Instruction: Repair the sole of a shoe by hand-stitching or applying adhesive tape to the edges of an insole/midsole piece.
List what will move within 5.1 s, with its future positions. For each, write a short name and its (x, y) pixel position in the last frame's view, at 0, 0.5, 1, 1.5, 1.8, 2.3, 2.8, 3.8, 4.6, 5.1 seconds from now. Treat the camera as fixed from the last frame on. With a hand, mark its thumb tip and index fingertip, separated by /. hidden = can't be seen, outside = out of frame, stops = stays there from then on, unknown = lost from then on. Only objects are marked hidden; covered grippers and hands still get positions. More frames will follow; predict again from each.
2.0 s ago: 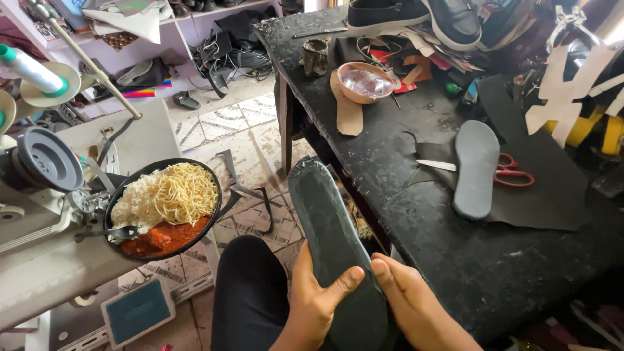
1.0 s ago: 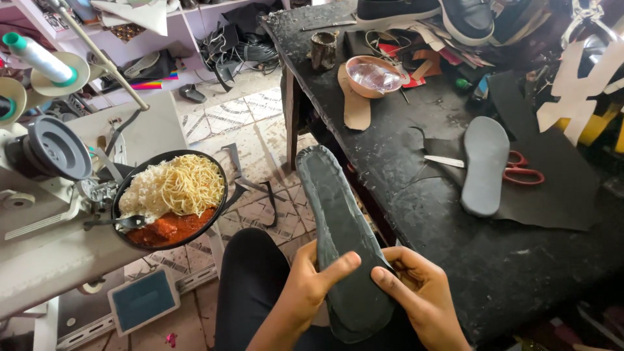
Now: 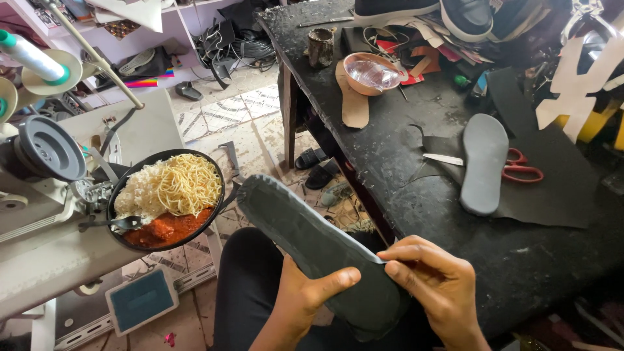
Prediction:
dark insole with grey covering folded over its edges: (322, 253) (325, 261) (308, 237) (332, 248) (322, 246) (321, 246) (319, 240) (377, 282) (351, 288) (343, 291)
left hand: (353, 275)/(348, 249) (354, 276)/(355, 263) (343, 256)/(340, 248) (359, 274)/(361, 258) (355, 271)/(357, 260) (343, 256)/(343, 240) (317, 234)/(325, 226) (350, 260)/(351, 252) (360, 250)/(349, 231) (344, 251)/(338, 233)
right hand: (389, 269)/(378, 255) (394, 284)/(394, 267) outside (386, 255)/(367, 266) (372, 273)/(375, 265) (384, 264)/(371, 268) (415, 237)/(388, 234) (395, 261)/(396, 238) (379, 255)/(383, 252) (417, 248)/(408, 247)

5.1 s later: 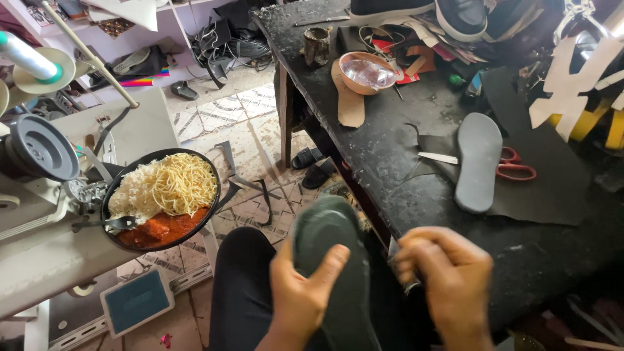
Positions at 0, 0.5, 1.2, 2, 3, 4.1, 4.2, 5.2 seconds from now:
dark insole with grey covering folded over its edges: (339, 288) (345, 291) (341, 288) (344, 286) (344, 278) (333, 268) (339, 266) (353, 270)
left hand: (340, 248)/(334, 230) (355, 256)/(348, 233) (347, 255)/(340, 238) (356, 253)/(336, 246) (351, 237)/(343, 218) (318, 213)/(348, 224) (324, 209)/(348, 218) (363, 245)/(351, 225)
right hand: (413, 244)/(404, 243) (379, 263)/(387, 268) (392, 251)/(384, 264) (360, 276)/(375, 275) (367, 254)/(360, 263) (312, 303)/(340, 267) (323, 296)/(341, 265) (377, 241)/(386, 239)

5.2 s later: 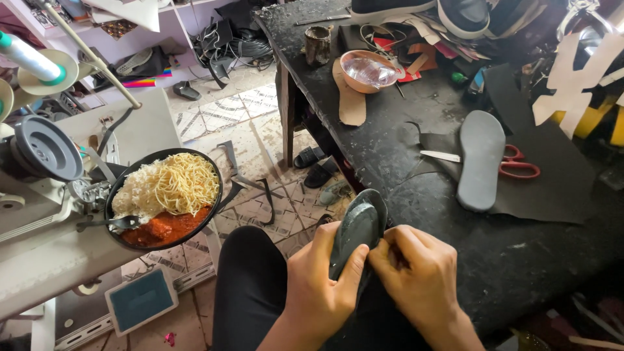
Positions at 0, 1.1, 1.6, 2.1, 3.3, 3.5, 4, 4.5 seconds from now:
dark insole with grey covering folded over its edges: (354, 271) (346, 274) (359, 273) (346, 276) (339, 270) (342, 271) (349, 273) (340, 273)
left hand: (364, 246)/(352, 226) (351, 240)/(334, 223) (370, 249)/(358, 234) (352, 243)/(336, 228) (340, 234)/(326, 227) (346, 238)/(328, 228) (357, 251)/(343, 238) (344, 241)/(327, 232)
right hand: (378, 242)/(387, 240) (390, 256)/(380, 262) (375, 257)/(383, 260) (392, 251)/(393, 247) (382, 254)/(376, 262) (365, 256)/(372, 264) (367, 263)/(382, 270) (347, 289)/(351, 272)

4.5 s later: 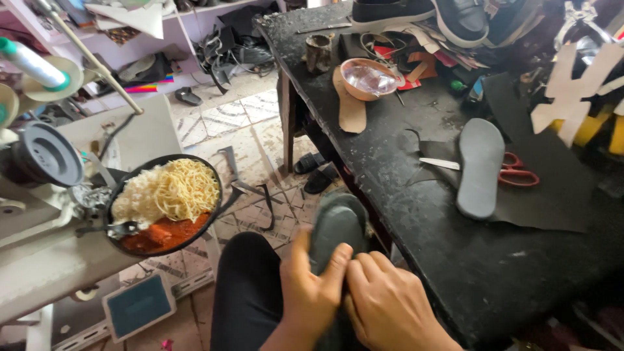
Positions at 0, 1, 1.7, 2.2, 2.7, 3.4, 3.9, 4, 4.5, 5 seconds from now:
dark insole with grey covering folded over its edges: (340, 278) (344, 281) (343, 281) (348, 282) (342, 277) (346, 284) (348, 290) (348, 292) (355, 286) (357, 277)
left hand: (345, 245)/(328, 236) (343, 241)/(321, 214) (350, 251)/(337, 238) (357, 256)/(342, 244) (340, 236)/(338, 226) (344, 245)/(334, 229) (354, 258)/(350, 255) (355, 260)/(354, 254) (325, 260)/(342, 253) (357, 272)/(359, 254)
right hand: (347, 294)/(352, 277) (367, 259)/(363, 266) (367, 256)/(381, 261) (363, 265)/(374, 267) (345, 297)/(359, 294) (367, 262)/(374, 267) (375, 255)/(393, 271) (375, 259)/(395, 275) (386, 259)/(394, 276) (389, 246)/(391, 264)

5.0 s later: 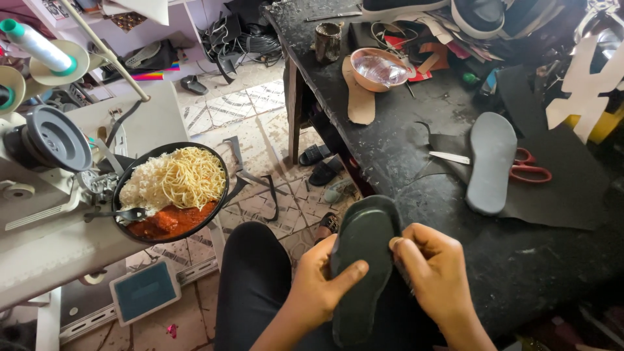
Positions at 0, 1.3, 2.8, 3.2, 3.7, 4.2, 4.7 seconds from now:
dark insole with grey covering folded over its edges: (364, 271) (351, 284) (359, 296) (361, 315) (355, 322) (345, 329) (352, 328)
left hand: (364, 266)/(366, 248) (360, 258)/(362, 251) (368, 288)/(374, 269) (379, 302)/(373, 277) (369, 315)/(368, 290) (367, 320)/(368, 301) (367, 318)/(361, 297)
right hand: (396, 241)/(398, 258) (379, 256)/(372, 245) (413, 239)/(419, 202) (393, 280)/(392, 270) (388, 284)/(391, 277) (411, 323)/(386, 300) (397, 313)/(387, 298)

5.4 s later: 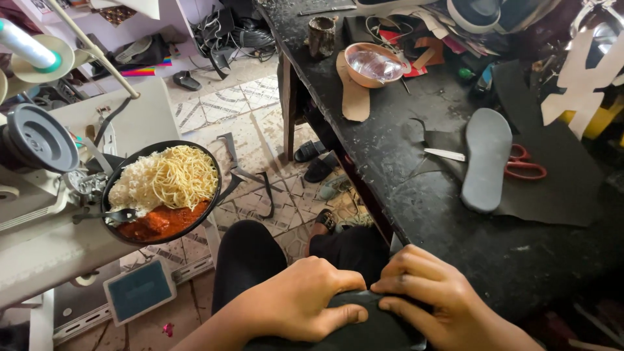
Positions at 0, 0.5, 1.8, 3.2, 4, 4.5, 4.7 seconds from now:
dark insole with grey covering folded over its edges: (346, 329) (349, 327) (352, 319) (411, 249) (438, 255) (434, 249) (430, 244)
left hand: (363, 322)/(360, 300) (363, 333)/(354, 319) (371, 291)/(367, 300) (425, 266)/(422, 267) (457, 249)/(481, 243) (480, 309)/(489, 244) (463, 312)/(474, 241)
right hand: (383, 311)/(378, 290) (382, 330)/(386, 319) (395, 297)/(391, 280) (475, 311)/(486, 300) (482, 286)/(493, 260) (485, 267)/(489, 258) (479, 264)/(483, 259)

